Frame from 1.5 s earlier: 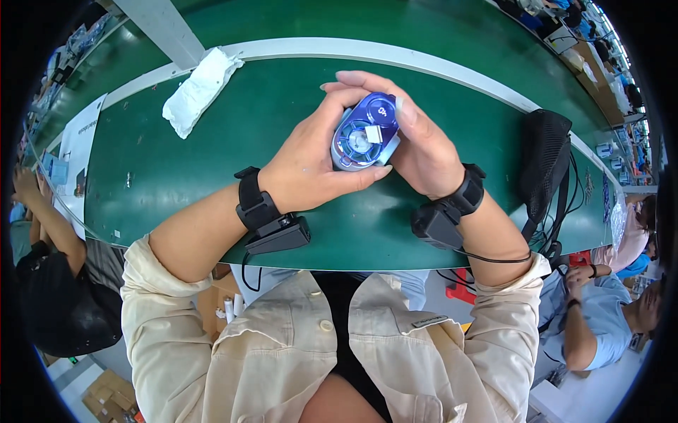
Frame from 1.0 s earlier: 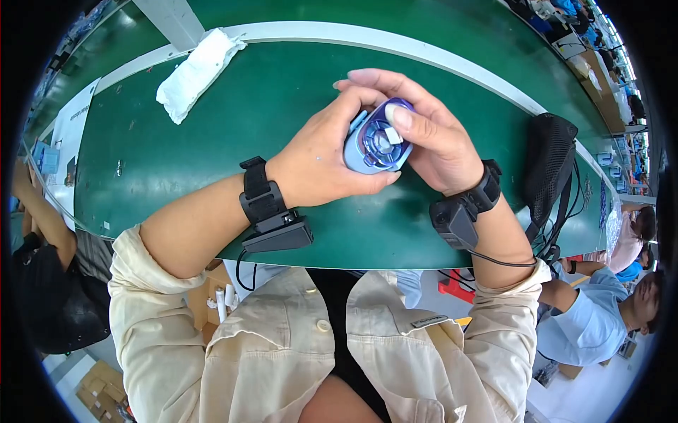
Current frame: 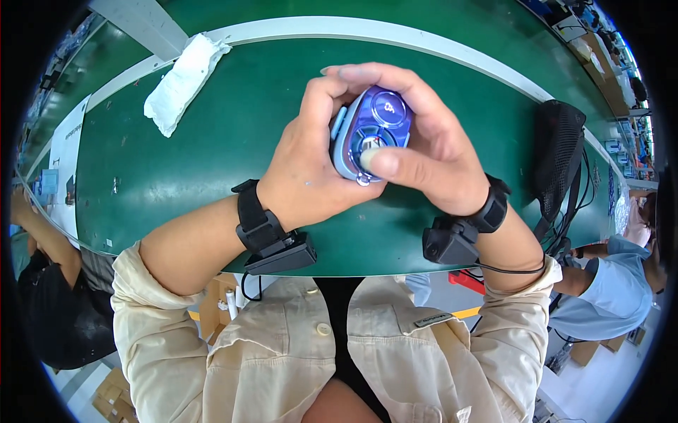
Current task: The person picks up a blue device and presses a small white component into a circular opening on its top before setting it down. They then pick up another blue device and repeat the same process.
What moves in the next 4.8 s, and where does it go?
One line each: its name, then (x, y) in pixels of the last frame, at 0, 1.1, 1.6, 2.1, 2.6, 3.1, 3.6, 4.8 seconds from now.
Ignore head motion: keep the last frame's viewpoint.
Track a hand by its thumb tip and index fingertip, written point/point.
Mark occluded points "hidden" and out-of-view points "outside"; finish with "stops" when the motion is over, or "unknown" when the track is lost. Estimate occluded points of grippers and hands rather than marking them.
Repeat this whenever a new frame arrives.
light blue device with purple top: (371, 133) (358, 117) (363, 123) (366, 122) (379, 124) (381, 108) (364, 126) (357, 121)
left hand: (384, 174)/(361, 84) (387, 150)/(341, 71) (382, 158)/(349, 77) (387, 156)/(345, 70) (390, 155)/(354, 68) (390, 164)/(353, 58) (387, 162)/(362, 77) (365, 136)/(363, 75)
right hand: (371, 159)/(353, 79) (389, 161)/(395, 132) (383, 165)/(389, 137) (393, 162)/(393, 137) (401, 174)/(401, 142) (356, 161)/(376, 56) (416, 159)/(396, 74) (390, 106)/(383, 100)

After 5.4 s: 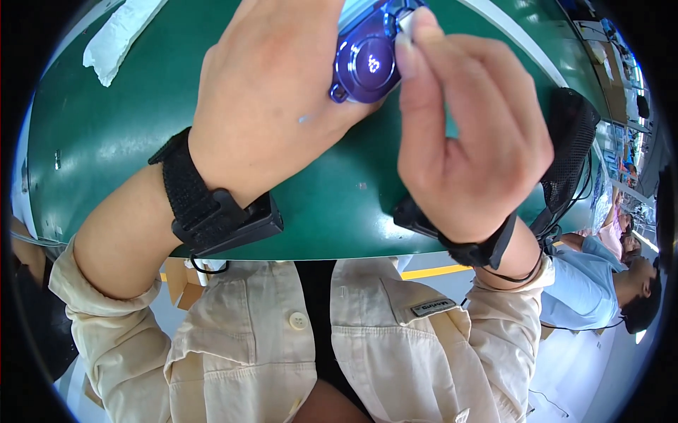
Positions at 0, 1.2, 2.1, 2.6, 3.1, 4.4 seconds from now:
light blue device with purple top: (373, 51) (362, 61) (385, 60) hidden (564, 26) hidden
left hand: (376, 60)/outside (387, 121)/(363, 12) (382, 126)/(360, 15) (377, 111)/outside (396, 97)/outside (368, 59)/(361, 9)
right hand: (419, 63)/(418, 38) (399, 13)/outside (424, 16)/outside (394, 60)/outside (541, 14)/(555, 29) outside

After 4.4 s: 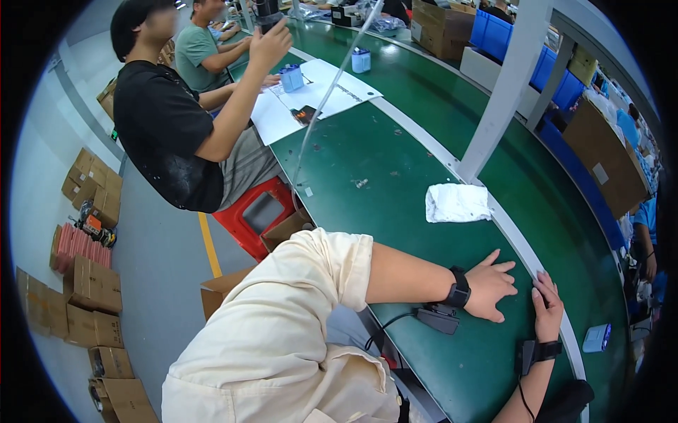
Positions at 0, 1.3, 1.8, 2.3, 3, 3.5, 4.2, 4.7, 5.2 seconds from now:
light blue device with purple top: (361, 60) (361, 60) (361, 60) (361, 60) (361, 60) (361, 60) (361, 60) (361, 60) (397, 75)

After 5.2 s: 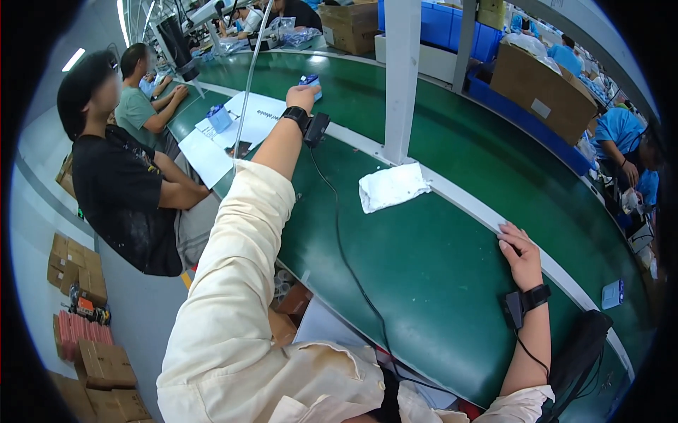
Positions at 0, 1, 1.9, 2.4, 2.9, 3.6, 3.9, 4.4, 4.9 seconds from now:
light blue device with purple top: (310, 87) (307, 83) (477, 256) (451, 249) (475, 267) (476, 266) (487, 273) (471, 279) (470, 265)
left hand: (321, 89)/(311, 90) (306, 75)/(312, 79) (466, 230)/(481, 239) (436, 199)/(471, 244) (461, 294)/(472, 247) (460, 295)/(474, 252) (462, 293)/(474, 242) (454, 313)/(481, 243) (460, 293)/(471, 244)
right hand: (503, 243)/(500, 235) (507, 246)/(503, 242) (490, 270)/(481, 231) (450, 296)/(472, 233) (489, 285)/(480, 231) (479, 273)/(495, 233) (464, 280)/(494, 233) (462, 313)/(480, 251) (489, 281)/(493, 271)

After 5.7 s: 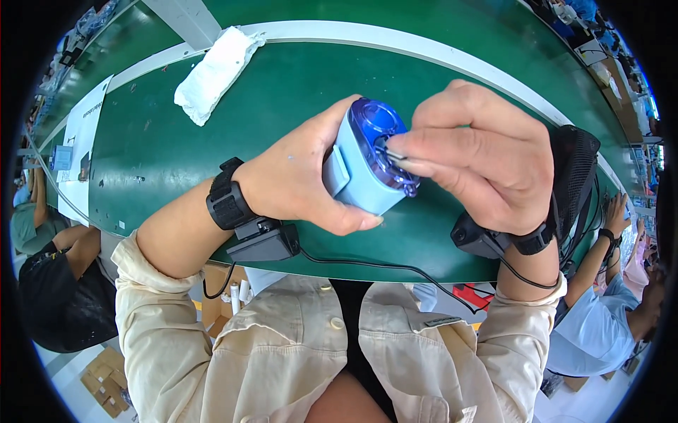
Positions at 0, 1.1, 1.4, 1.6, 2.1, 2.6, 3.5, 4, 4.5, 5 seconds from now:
light blue device with purple top: (371, 157) (357, 126) (356, 123) (348, 110) (360, 115) (355, 122) (359, 129) (358, 122) (361, 119) (365, 121)
left hand: (369, 229)/(386, 125) (355, 163)/(345, 80) (355, 161)/(344, 71) (344, 137)/(338, 56) (335, 130)/(354, 70) (353, 156)/(350, 85) (355, 160)/(353, 84) (361, 161)/(340, 74) (365, 156)/(342, 76) (362, 156)/(366, 63)
right hand: (418, 169)/(409, 145) (407, 180)/(365, 89) (399, 164)/(380, 86) (408, 150)/(411, 104) (414, 155)/(417, 129) (413, 159)/(416, 133) (398, 150)/(345, 101) (412, 121)/(349, 75) (405, 118)/(351, 79) (397, 120)/(359, 77)

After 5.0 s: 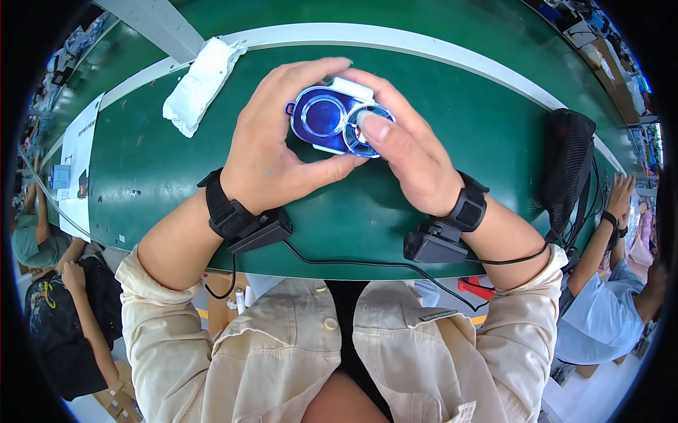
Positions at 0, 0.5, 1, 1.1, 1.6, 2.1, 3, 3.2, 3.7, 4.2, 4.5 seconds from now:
light blue device with purple top: (339, 119) (343, 119) (330, 91) (342, 98) (505, 30) (516, 40) (546, 52) stops
left hand: (346, 155)/(341, 61) (348, 151)/(350, 67) (354, 131)/(335, 59) (353, 133)/(337, 61) (342, 110)/(323, 56) (336, 100)/(319, 58) (321, 87)/(306, 52) (321, 88)/(307, 53) unknown
right hand: (373, 115)/(336, 77) (370, 112)/(338, 81) (339, 144)/(343, 69) (344, 132)/(353, 63) (474, 31)/(513, 37) (486, 41)/(522, 53) (445, 38)/(446, 36) (463, 38)/(465, 40) (472, 36)/(474, 37) (477, 34)/(478, 34) (475, 38)/(476, 39)

